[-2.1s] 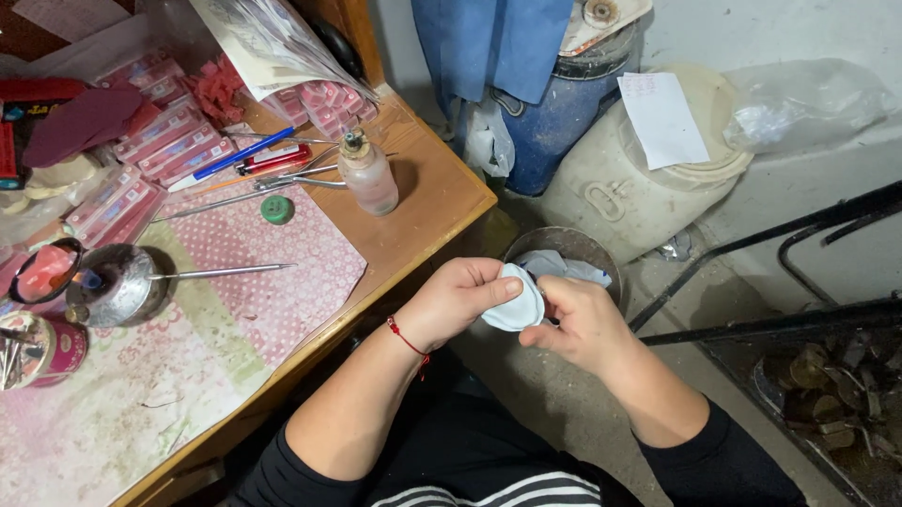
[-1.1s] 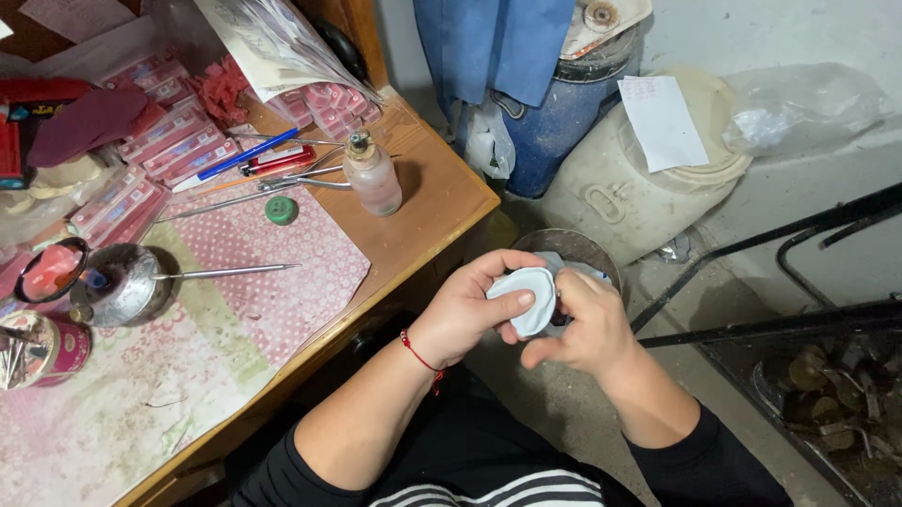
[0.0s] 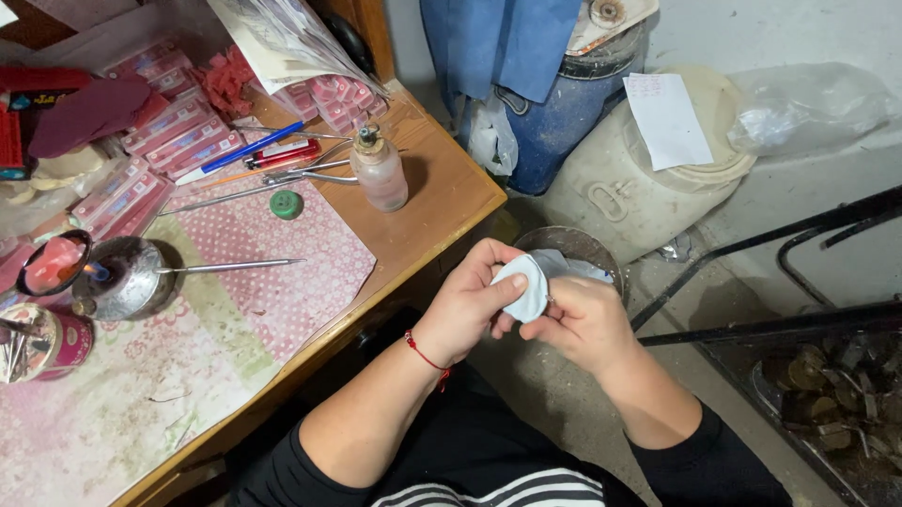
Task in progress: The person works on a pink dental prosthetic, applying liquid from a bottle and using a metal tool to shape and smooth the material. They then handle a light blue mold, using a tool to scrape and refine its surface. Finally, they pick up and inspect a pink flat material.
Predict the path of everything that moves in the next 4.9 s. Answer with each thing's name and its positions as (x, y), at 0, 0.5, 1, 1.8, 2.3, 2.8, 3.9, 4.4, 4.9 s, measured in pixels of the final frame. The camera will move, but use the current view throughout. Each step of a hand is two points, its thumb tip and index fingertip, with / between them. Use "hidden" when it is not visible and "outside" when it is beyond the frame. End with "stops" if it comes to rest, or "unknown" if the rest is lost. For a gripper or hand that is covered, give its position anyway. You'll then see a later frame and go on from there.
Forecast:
light blue dental mold: (523, 287) (516, 287) (516, 286) (509, 280) (513, 292) (521, 288) (512, 282) (508, 281) (179, 419)
flat metal scraping knife: hidden hidden hidden hidden (554, 286) hidden hidden (576, 270) (488, 273)
left hand: (525, 283)/(528, 266) (527, 287)/(532, 255) (526, 286)/(530, 256) (517, 279)/(519, 253) (526, 287)/(510, 260) (528, 285)/(528, 259) (512, 273)/(516, 249) (498, 292)/(492, 265) (182, 421)/(166, 392)
right hand: (514, 337)/(557, 320) (519, 335)/(559, 315) (518, 328)/(555, 315) (513, 312)/(546, 316) (537, 299)/(553, 296) (544, 284)/(550, 307) (518, 313)/(545, 323) (590, 303)/(584, 303) (488, 308)/(475, 282)

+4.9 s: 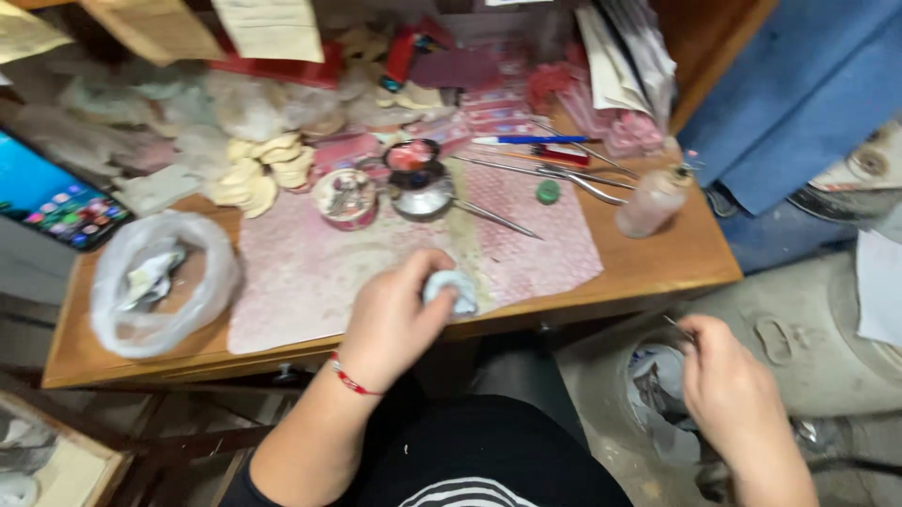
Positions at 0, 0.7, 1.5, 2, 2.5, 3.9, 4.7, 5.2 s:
light blue dental mold: (451, 292) (385, 279) (382, 292) stops
flat metal scraping knife: (678, 327) (614, 253) (582, 241) stops
round metal alcohol burner: (421, 194) (421, 194) (389, 188) (357, 188) stops
pink flat baseplate sheet: (452, 68) (452, 68) (452, 68) (452, 68) (445, 63) (387, 273) (448, 194) (412, 214)
left hand: (451, 295)/(451, 269) (372, 277)/(369, 243) (378, 311)/(366, 254) (348, 285)/(338, 250) (339, 216)/(306, 126) (359, 274)/(353, 293) (342, 230)/(338, 241) (368, 213)/(368, 237)
right hand: (688, 352)/(686, 325) (517, 219)/(508, 200) (417, 247)/(439, 178) (446, 223)/(458, 152) (437, 90)/(440, 71) (415, 297)/(421, 275) (466, 204)/(480, 200) (441, 219)/(455, 212)

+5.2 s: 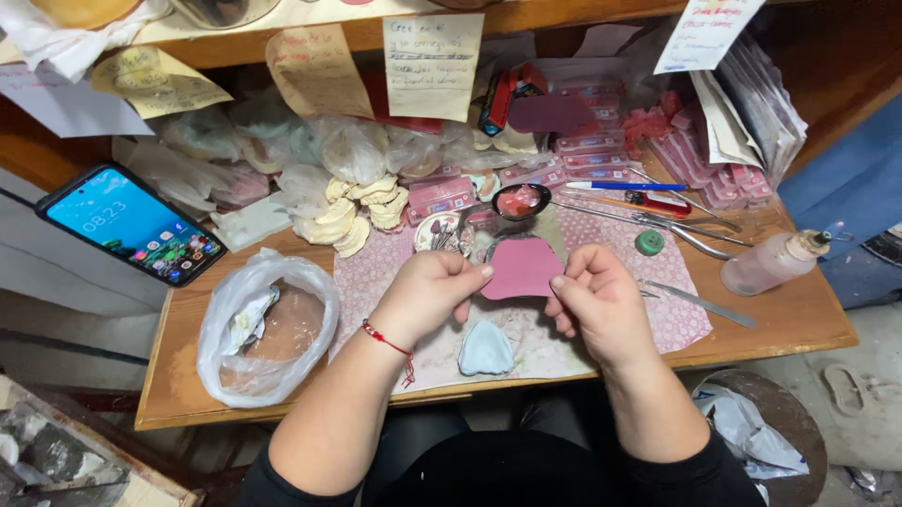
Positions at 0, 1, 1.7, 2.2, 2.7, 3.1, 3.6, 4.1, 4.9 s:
pink flat baseplate sheet: (521, 268) (526, 272) (543, 252) (531, 258) (500, 258) (513, 270) (543, 255) (524, 263) (497, 253)
left hand: (486, 269)/(482, 293) (485, 278)/(488, 295) (476, 252)/(468, 287) (478, 259)/(470, 289) (475, 270)/(476, 286) (484, 278)/(483, 296) (487, 271)/(481, 300) (482, 263)/(471, 292) (467, 263)/(470, 283)
right hand: (558, 277)/(574, 271) (559, 285)/(575, 279) (574, 269)/(593, 263) (567, 274)/(585, 268) (570, 272)/(588, 269) (576, 271)/(588, 270) (574, 271)/(591, 266) (559, 274)/(577, 268) (564, 274)/(579, 272)

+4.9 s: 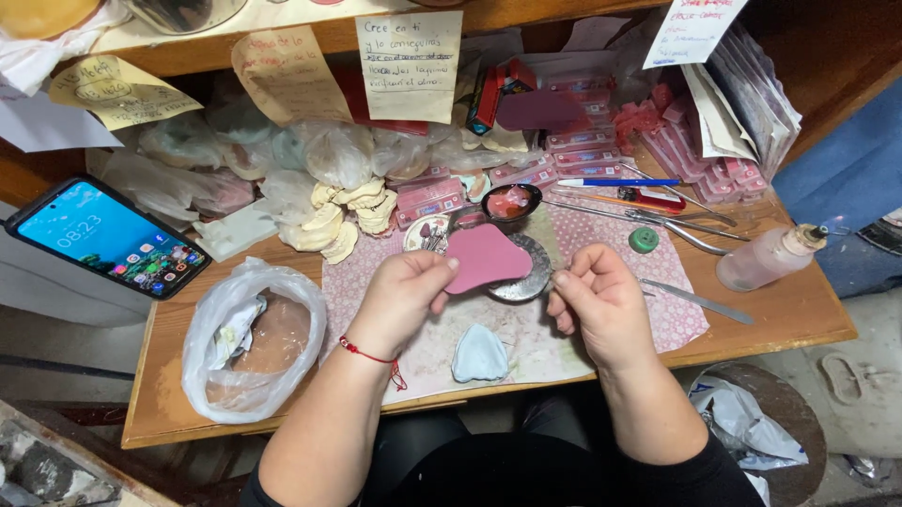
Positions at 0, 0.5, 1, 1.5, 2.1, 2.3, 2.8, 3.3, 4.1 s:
pink flat baseplate sheet: (486, 258) (505, 279) (541, 244) (513, 268) (496, 263) (494, 261) (516, 275) (541, 250) (501, 281)
left hand: (457, 268)/(461, 288) (473, 280)/(472, 302) (467, 266)/(466, 299) (466, 266)/(461, 301) (462, 274)/(467, 293) (460, 274)/(465, 292) (477, 285)/(476, 309) (464, 263)/(457, 297) (467, 279)/(465, 303)
right hand: (556, 276)/(572, 274) (558, 281)/(567, 278) (570, 262)/(587, 256) (551, 278)/(568, 271) (561, 270)/(577, 266) (563, 270)/(580, 266) (559, 279)/(576, 274) (576, 264)/(594, 261) (547, 285)/(565, 279)

